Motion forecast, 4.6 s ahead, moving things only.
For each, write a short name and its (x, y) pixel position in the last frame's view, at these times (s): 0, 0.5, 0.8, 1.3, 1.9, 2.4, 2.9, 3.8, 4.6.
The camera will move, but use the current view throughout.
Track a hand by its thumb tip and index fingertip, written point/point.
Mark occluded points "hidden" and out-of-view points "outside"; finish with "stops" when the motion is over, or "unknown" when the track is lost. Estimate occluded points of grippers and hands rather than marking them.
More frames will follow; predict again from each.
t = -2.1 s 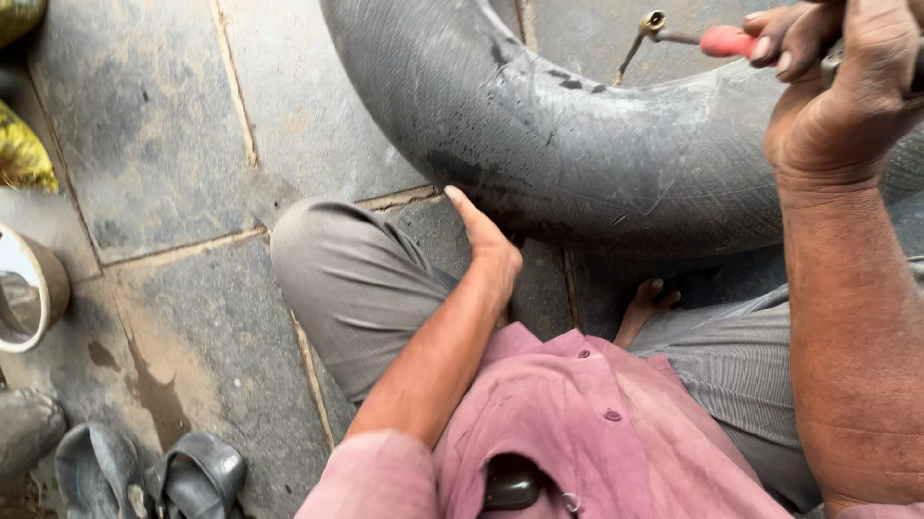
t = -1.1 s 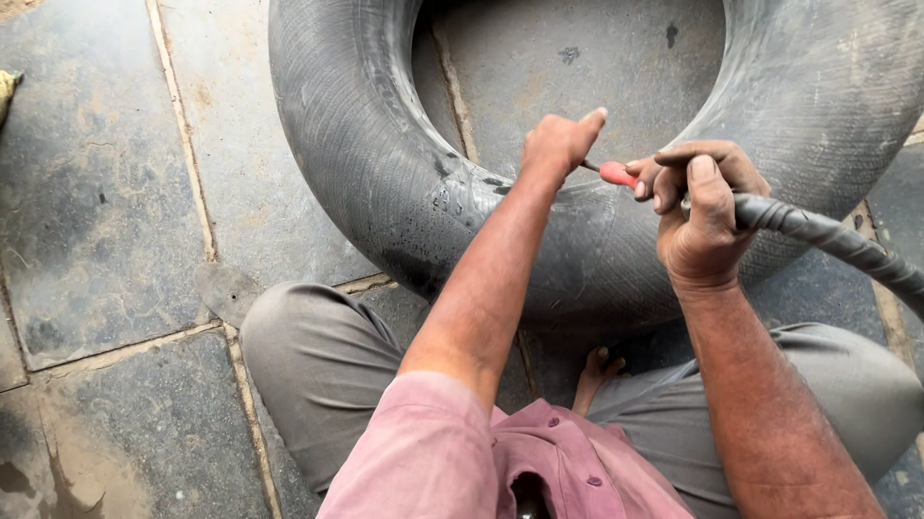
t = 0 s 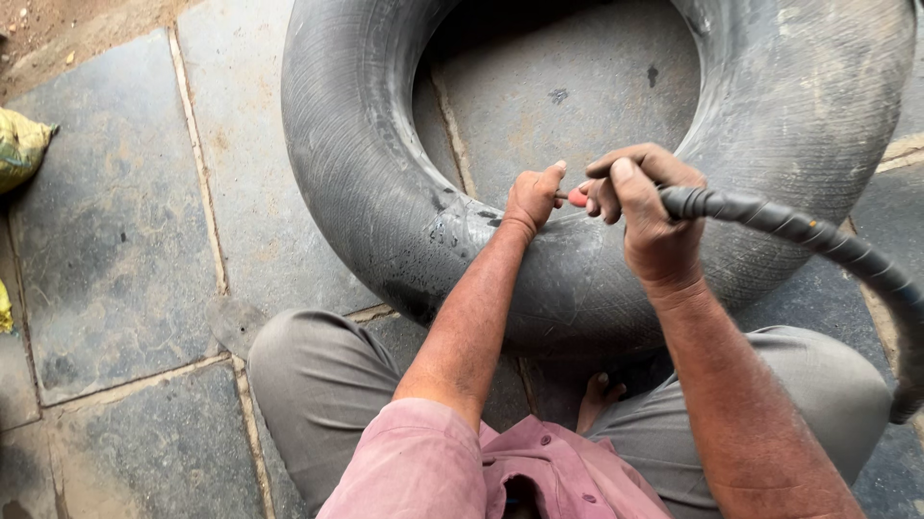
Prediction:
black air hose with red nozzle: (696, 203) (712, 219) stops
right hand: (627, 165)/(599, 176) (640, 181)/(615, 182) stops

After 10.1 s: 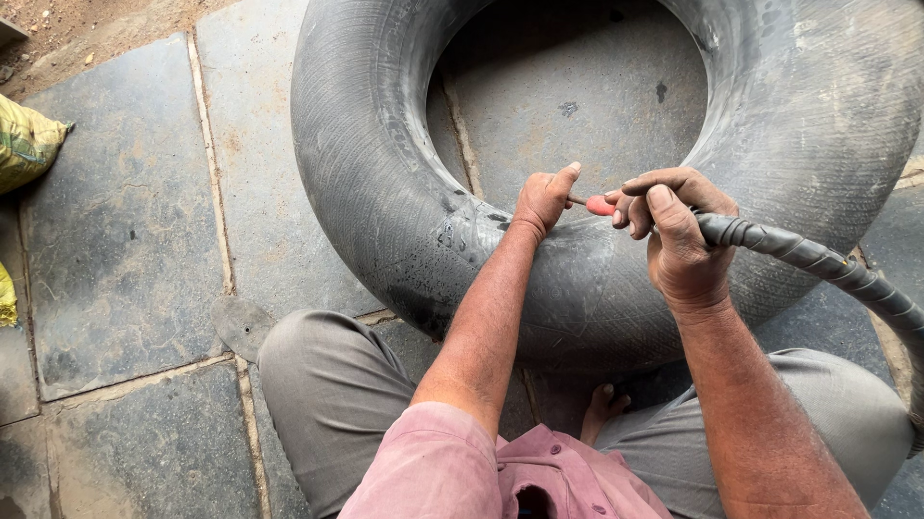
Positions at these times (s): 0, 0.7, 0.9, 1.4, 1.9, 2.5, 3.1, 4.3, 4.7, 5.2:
left hand: (575, 165)/(573, 200) (578, 165)/(573, 201) (577, 165)/(572, 202) (578, 166)/(574, 202) (578, 167)/(574, 200) (597, 151)/(579, 200) (575, 169)/(578, 189) (588, 179)/(582, 190) (590, 178)/(582, 183) (590, 177)/(582, 181)
right hand: (657, 190)/(634, 192) (659, 191)/(635, 193) (659, 191)/(635, 193) (659, 191)/(636, 191) (660, 193)/(639, 194) (665, 193)/(639, 197) (662, 182)/(637, 192) (669, 181)/(641, 190) (670, 191)/(643, 198) (677, 189)/(648, 193)

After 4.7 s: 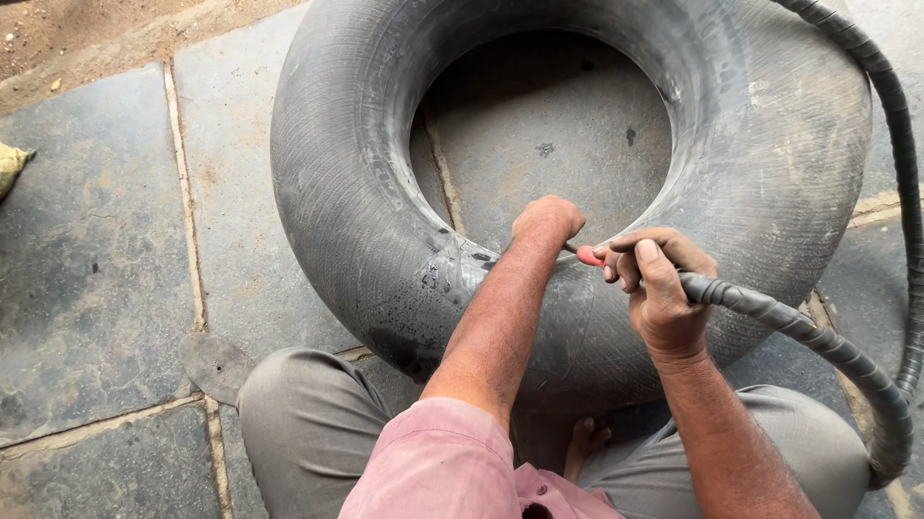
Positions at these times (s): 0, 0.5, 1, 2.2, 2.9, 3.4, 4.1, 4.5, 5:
black air hose with red nozzle: (709, 290) (714, 286) (709, 283) (738, 235) (710, 166) (685, 165) (734, 228) (743, 216) (684, 174)
left hand: (569, 222)/(561, 226) (569, 221)/(562, 224) (566, 217)/(561, 229) (575, 198)/(565, 228) (556, 204)/(555, 236) (552, 204)/(556, 236) (567, 199)/(561, 218) (561, 203)/(556, 225) (557, 208)/(558, 240)
right hand: (646, 246)/(621, 250) (652, 244)/(625, 246) (645, 241)/(621, 245) (674, 185)/(642, 195) (622, 138)/(596, 152) (606, 138)/(581, 153) (666, 177)/(636, 184) (674, 166)/(641, 178) (609, 149)/(583, 167)

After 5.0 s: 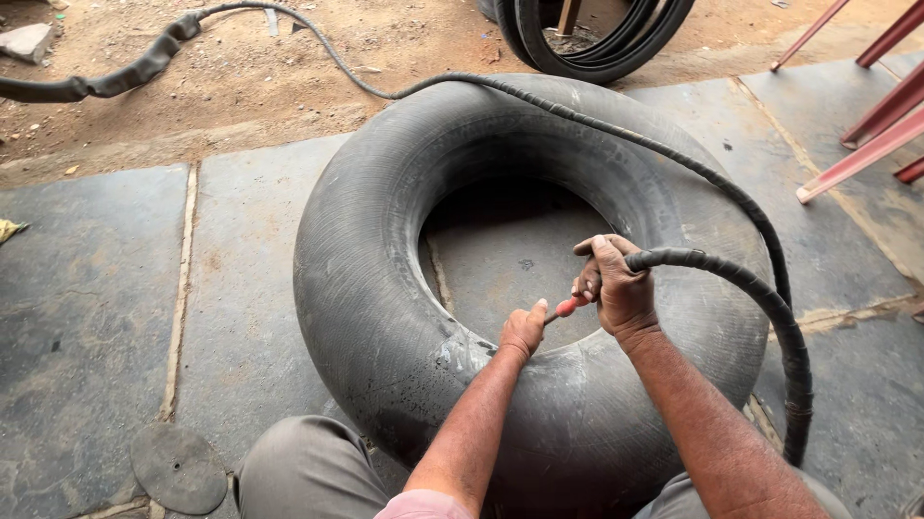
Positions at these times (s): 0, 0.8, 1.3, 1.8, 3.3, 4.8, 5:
black air hose with red nozzle: (651, 258) (649, 257) (680, 284) (689, 285) (692, 287) stops
left hand: (542, 300)/(540, 330) (548, 285)/(548, 326) (539, 300)/(541, 324) (540, 296)/(539, 318) (541, 292)/(541, 317) stops
right hand: (599, 239)/(580, 252) (595, 239)/(578, 254) (622, 258)/(603, 270) (636, 257)/(617, 266) (638, 258)/(619, 267) (640, 259)/(623, 268) (644, 261)/(627, 270)

